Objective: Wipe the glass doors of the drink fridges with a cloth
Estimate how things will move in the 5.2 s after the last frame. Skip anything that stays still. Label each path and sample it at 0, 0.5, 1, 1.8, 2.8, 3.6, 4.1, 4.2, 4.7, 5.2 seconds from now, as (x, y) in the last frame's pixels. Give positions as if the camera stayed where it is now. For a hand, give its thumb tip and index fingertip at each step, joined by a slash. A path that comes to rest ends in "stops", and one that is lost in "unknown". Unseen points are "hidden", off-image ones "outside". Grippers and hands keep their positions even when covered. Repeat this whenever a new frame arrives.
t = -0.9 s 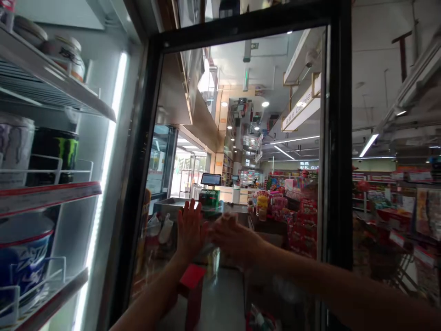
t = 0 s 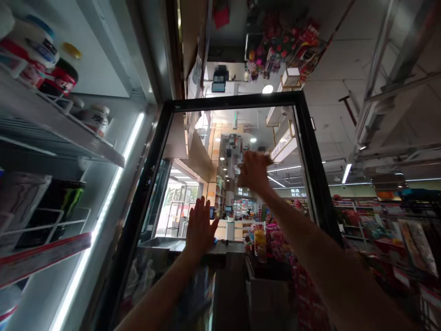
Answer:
crumpled beige cloth: (254, 167) (265, 172) (247, 197) (251, 196) (192, 202) (227, 220) (228, 231) (184, 224) (209, 231) (188, 222)
left hand: (212, 219)/(207, 201) (218, 218)/(210, 200) (235, 216)/(233, 199) (249, 209)/(251, 197) (202, 210)/(197, 200) (228, 235)/(228, 220) (229, 250)/(229, 234) (203, 236)/(197, 222) (223, 245)/(219, 231) (206, 231)/(201, 216)
right hand: (244, 171)/(245, 157) (256, 177)/(256, 164) (241, 206)/(239, 190) (269, 205)/(268, 191) (268, 207)/(269, 192) (268, 222)/(266, 204) (275, 227)/(272, 208) (275, 226)/(273, 208) (275, 226)/(273, 208) (275, 248)/(274, 225)

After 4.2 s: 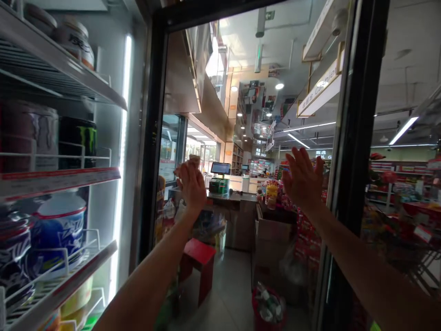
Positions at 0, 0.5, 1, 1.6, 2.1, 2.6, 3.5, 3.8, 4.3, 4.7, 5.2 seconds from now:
crumpled beige cloth: (190, 165) (214, 173) (193, 164) (194, 181) (179, 206) (173, 213) (231, 144) (305, 159) (257, 154) (232, 175) (262, 173)
left hand: (209, 178)/(203, 166) (227, 186)/(224, 174) (211, 173)/(206, 160) (206, 190)/(198, 177) (192, 215)/(182, 203) (187, 220)/(177, 207) (246, 161)/(244, 145) (294, 169)/(310, 157) (253, 166)/(261, 153) (223, 179)/(227, 168) (255, 181)/(262, 171)
right hand: (284, 172)/(285, 153) (284, 172)/(285, 153) (280, 192)/(283, 171) (280, 192)/(282, 172) (280, 193)/(282, 174) (280, 193)/(283, 174) (302, 197)/(314, 175) (307, 198)/(322, 176) (290, 191)/(294, 172) (284, 191)/(286, 172) (284, 191)/(287, 172)

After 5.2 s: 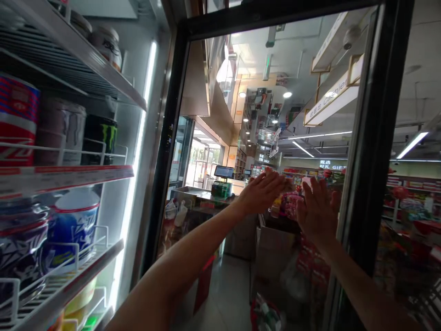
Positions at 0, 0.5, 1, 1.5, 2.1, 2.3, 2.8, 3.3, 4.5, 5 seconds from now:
crumpled beige cloth: (276, 180) (216, 162) (214, 187) (181, 203) (178, 211) (252, 237) (266, 212) (274, 202) (231, 232) (162, 243)
left hand: (268, 188)/(276, 178) (225, 175)/(220, 163) (223, 203)/(221, 188) (197, 210)/(186, 197) (197, 222)/(188, 209) (243, 246)/(250, 232) (251, 216)/(260, 203) (262, 208)/(272, 195) (232, 243)/(233, 228) (193, 238)/(190, 223)

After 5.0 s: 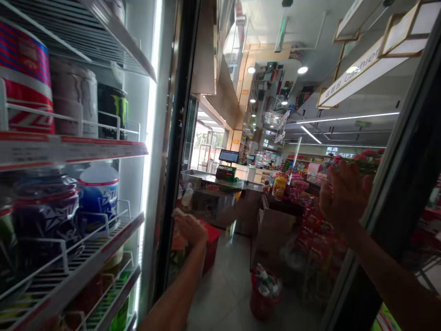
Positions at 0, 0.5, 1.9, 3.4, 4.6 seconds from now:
crumpled beige cloth: (181, 218) (199, 176) (360, 221) (269, 181) (263, 168)
left hand: (210, 215)/(206, 201) (226, 182)/(219, 166) (351, 232)/(378, 226) (271, 201)/(282, 190) (259, 181)/(263, 167)
right hand: (322, 184)/(328, 167) (325, 186)/(329, 167) (417, 190)/outside (330, 190)/(334, 170) (322, 189)/(326, 169)

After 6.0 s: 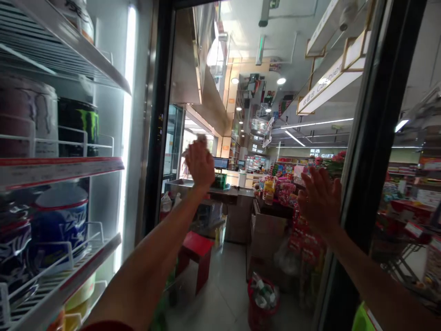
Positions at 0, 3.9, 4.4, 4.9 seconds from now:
framed glass fridge door: (238, 216) hidden outside outside

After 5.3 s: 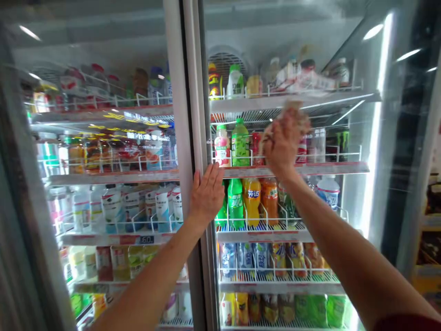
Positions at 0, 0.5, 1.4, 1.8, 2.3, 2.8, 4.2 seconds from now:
crumpled beige cloth: (288, 124) (294, 131) (361, 137) (276, 149) (280, 141) (308, 138) (331, 104)
left hand: (221, 186)/(224, 168) (223, 184)/(228, 166) (224, 185)/(228, 167) (223, 185)/(228, 167) (222, 186)/(228, 168) (318, 154)/(324, 128) (330, 127)/(335, 107)
right hand: (268, 143)/(270, 126) (287, 137)/(284, 130) (344, 149)/(343, 135) (281, 157)/(274, 145) (290, 149)/(283, 135) (297, 159)/(307, 131) (393, 141)/(408, 121)

